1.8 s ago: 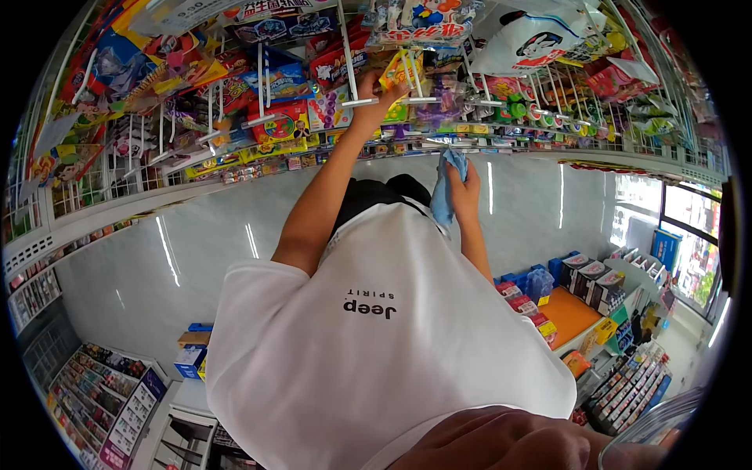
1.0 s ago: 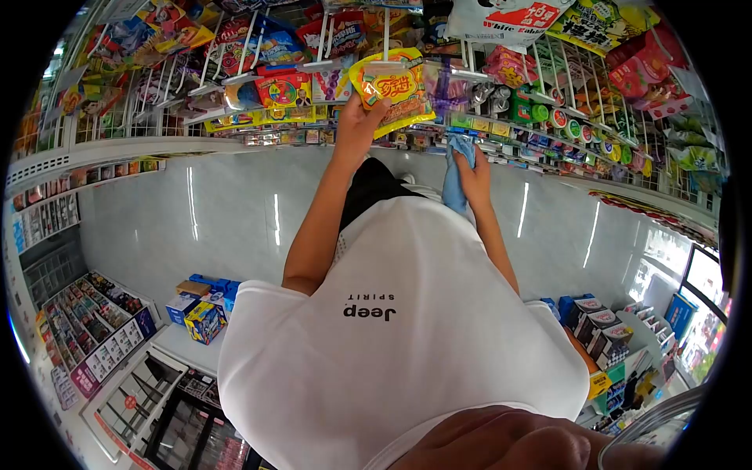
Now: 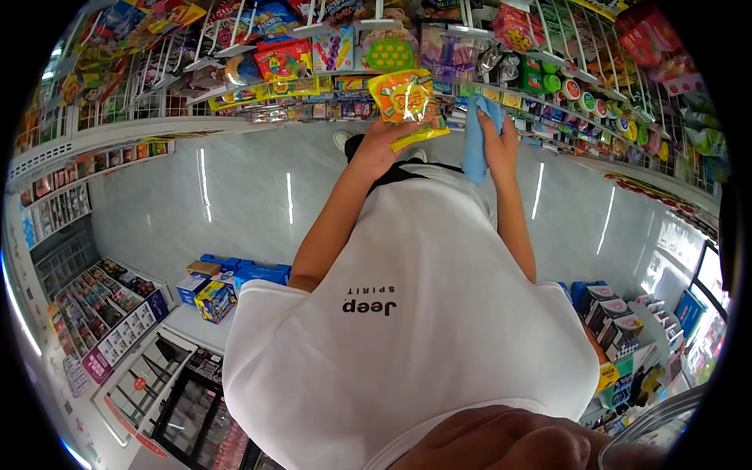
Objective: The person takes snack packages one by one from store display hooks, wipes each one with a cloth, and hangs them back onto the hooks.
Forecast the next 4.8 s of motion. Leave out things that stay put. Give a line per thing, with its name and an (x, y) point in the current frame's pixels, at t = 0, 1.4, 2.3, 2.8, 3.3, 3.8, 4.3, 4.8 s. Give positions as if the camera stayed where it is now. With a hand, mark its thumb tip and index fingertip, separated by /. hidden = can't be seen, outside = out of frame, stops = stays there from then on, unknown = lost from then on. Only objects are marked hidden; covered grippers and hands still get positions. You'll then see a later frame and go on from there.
yellow Chupa Chups candy bag: (407, 106) (432, 123) (430, 123) (429, 129) (431, 123) (441, 135) (438, 142) (438, 128)
light blue cloth: (478, 136) (465, 129) (436, 138) (431, 146) (413, 168) (430, 144) (449, 118) (473, 120)
left hand: (413, 123)/(413, 109) (435, 143)/(434, 121) (407, 118)/(428, 119) (403, 120)/(429, 124) (398, 112)/(426, 112) (409, 121)/(433, 126) (417, 122)/(437, 125) (424, 130)/(428, 114)
right hand: (480, 118)/(480, 111) (460, 118)/(468, 98) (436, 148)/(434, 125) (432, 154)/(428, 130) (424, 175)/(413, 157) (433, 149)/(428, 128) (444, 114)/(450, 95) (473, 113)/(480, 95)

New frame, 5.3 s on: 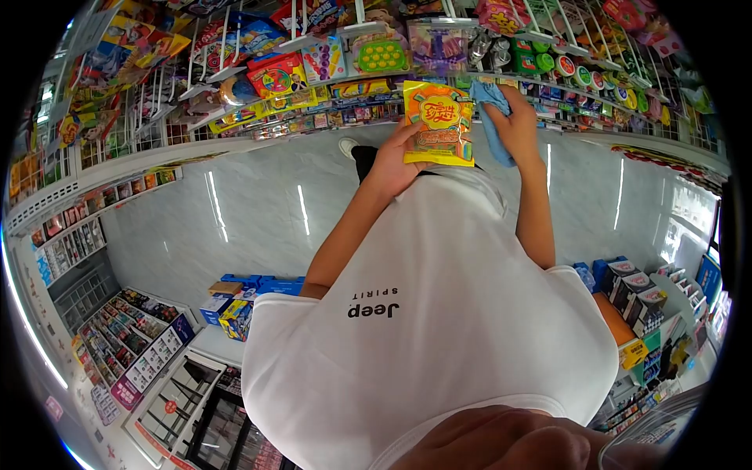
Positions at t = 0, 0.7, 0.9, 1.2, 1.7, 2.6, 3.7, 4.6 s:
yellow Chupa Chups candy bag: (438, 123) (426, 118) (435, 127) (428, 123) (424, 124) (444, 121) (447, 139) (445, 136)
light blue cloth: (492, 115) (476, 131) (470, 139) (457, 138) (448, 139) (438, 145) (461, 104) (468, 106)
left hand: (418, 124)/(423, 110) (415, 125)/(424, 114) (429, 127)/(441, 121) (429, 127)/(434, 118) (404, 113)/(427, 110) (433, 154)/(439, 126) (443, 164)/(442, 125) (432, 163)/(440, 125)
right hand: (488, 104)/(494, 87) (477, 103)/(468, 103) (464, 107)/(456, 104) (451, 118)/(448, 109) (441, 130)/(441, 111) (444, 151)/(436, 130) (462, 106)/(459, 85) (473, 115)/(470, 92)

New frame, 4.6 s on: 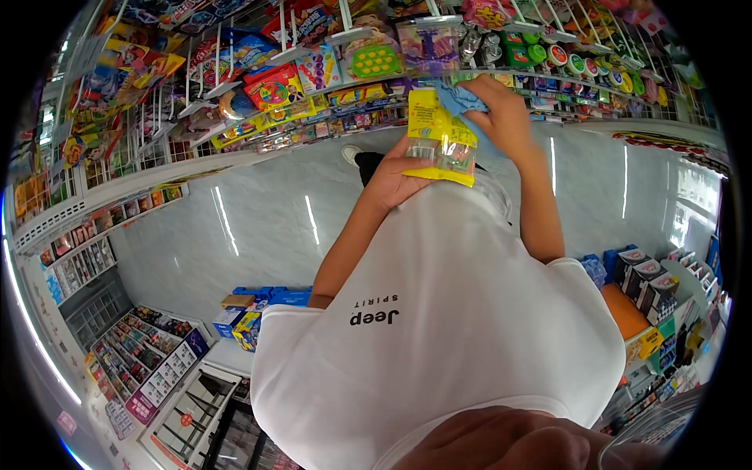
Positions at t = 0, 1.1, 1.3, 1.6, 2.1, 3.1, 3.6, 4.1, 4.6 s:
yellow Chupa Chups candy bag: (441, 135) (432, 125) (436, 120) (434, 112) (421, 111) (426, 121) (427, 125) (423, 120) (426, 130)
light blue cloth: (461, 103) (449, 130) (448, 134) (429, 147) (446, 132) (455, 129) (483, 116) (457, 139) (463, 148)
left hand: (429, 163)/(435, 124) (419, 145)/(434, 119) (406, 122)/(432, 113) (405, 114)/(431, 108) (410, 119)/(423, 107) (412, 130)/(424, 116) (412, 138)/(420, 122) (410, 126)/(422, 108) (426, 140)/(400, 98)
right hand: (466, 112)/(461, 88) (457, 138)/(448, 115) (457, 143)/(447, 119) (441, 156)/(431, 135) (454, 140)/(446, 116) (459, 136)/(455, 111) (481, 107)/(485, 86) (455, 127)/(452, 116) (454, 133)/(447, 117)

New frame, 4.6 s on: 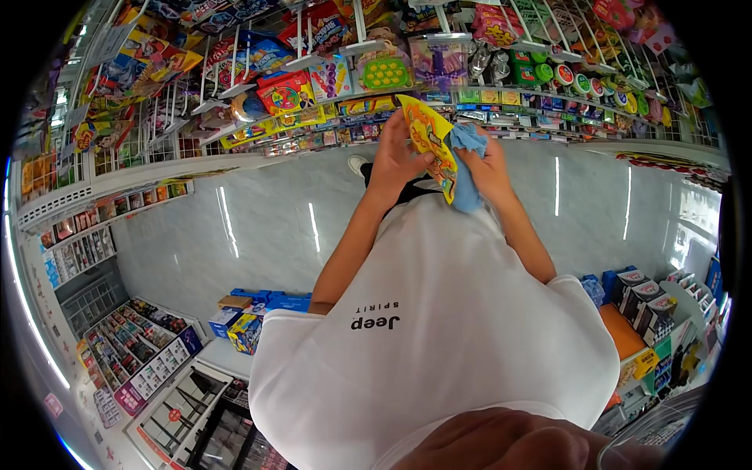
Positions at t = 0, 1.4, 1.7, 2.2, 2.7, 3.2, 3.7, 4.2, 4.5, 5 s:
yellow Chupa Chups candy bag: (431, 143) (386, 68) (387, 68) (383, 63) (381, 61) (376, 47) (371, 17) (388, 11) stops
light blue cloth: (466, 162) (480, 154) (478, 154) (479, 153) (480, 152) (489, 150) (500, 155) (498, 164) (493, 168) (497, 175)
left hand: (431, 153)/(408, 111) (367, 63)/(361, 56) (364, 63)/(363, 56) (355, 56)/(360, 49) (352, 54)/(358, 49) (343, 40)/(349, 43) (337, 14)/(347, 14) (339, 31)/(336, 20) (345, 13)/(343, 3) (352, 2)/(350, 1)
right hand: (459, 148)/(452, 131) (476, 136)/(475, 130) (475, 136)/(473, 131) (475, 134)/(473, 130) (477, 134)/(474, 127) (487, 131)/(485, 126) (503, 138)/(503, 129) (501, 145)/(500, 139) (496, 148)/(495, 143) (499, 155)/(498, 151)

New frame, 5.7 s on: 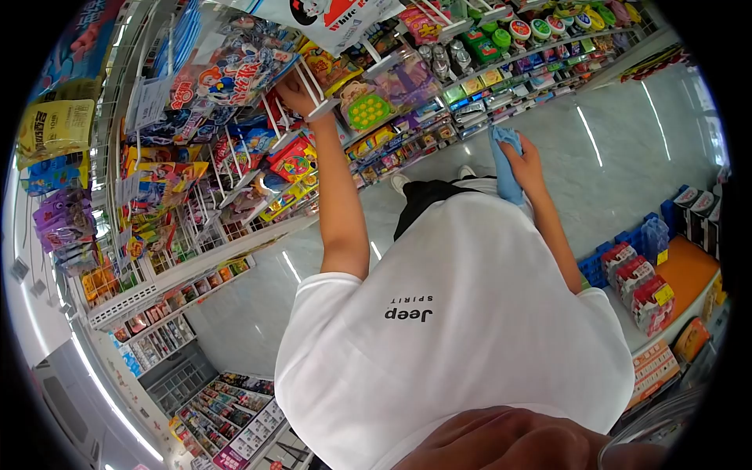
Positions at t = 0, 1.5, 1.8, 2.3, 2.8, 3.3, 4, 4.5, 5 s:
light blue cloth: (506, 163) (500, 162) (491, 162) (480, 153) (481, 138) (487, 137) (457, 133) (464, 125) (439, 130)
dark blue Trolli candy bag: hidden (386, 62) (395, 87) (406, 118) (415, 135) (408, 140) (430, 138) (434, 142) (439, 146)
left hand: (285, 77)/(290, 67) (369, 74)/(371, 71) (375, 98)/(382, 95) (380, 122)/(389, 114) (404, 140)/(415, 135) (412, 153)/(414, 146) (444, 154)/(434, 140) (448, 160)/(437, 143) (459, 172)/(448, 147)
right hand: (503, 144)/(500, 138) (496, 144)/(494, 137) (485, 142)/(483, 136) (472, 132)/(470, 128) (474, 115)/(470, 115) (480, 116)/(477, 113) (456, 127)/(455, 108) (456, 121)/(457, 101) (444, 137)/(438, 116)

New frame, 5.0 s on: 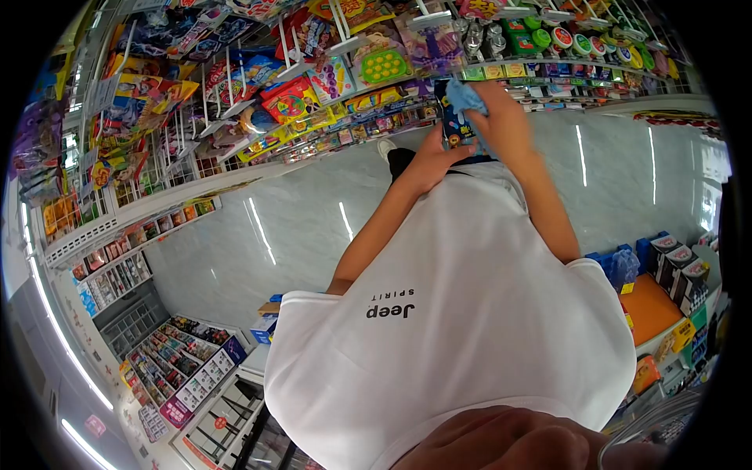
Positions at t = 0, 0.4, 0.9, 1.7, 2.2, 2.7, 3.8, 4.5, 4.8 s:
light blue cloth: (466, 102) (457, 109) (456, 111) (460, 99) (461, 119) (474, 129) (504, 135) (473, 139) (453, 136)
dark blue Trolli candy bag: (459, 119) (463, 115) (457, 104) (456, 112) (448, 105) (428, 97) (451, 111) (430, 114) (435, 114)
left hand: (474, 150)/(467, 123) (438, 112)/(462, 109) (429, 104)/(455, 102) (458, 126)/(466, 114) (431, 111)/(452, 108) (405, 102)/(429, 91) (449, 124)/(448, 115) (436, 118)/(458, 116) (441, 128)/(461, 123)
right hand: (470, 111)/(470, 88) (463, 121)/(462, 97) (458, 121)/(459, 98) (463, 108)/(463, 85) (467, 132)/(465, 107) (479, 138)/(478, 118) (484, 122)/(484, 106) (461, 133)/(463, 110) (458, 148)/(452, 120)

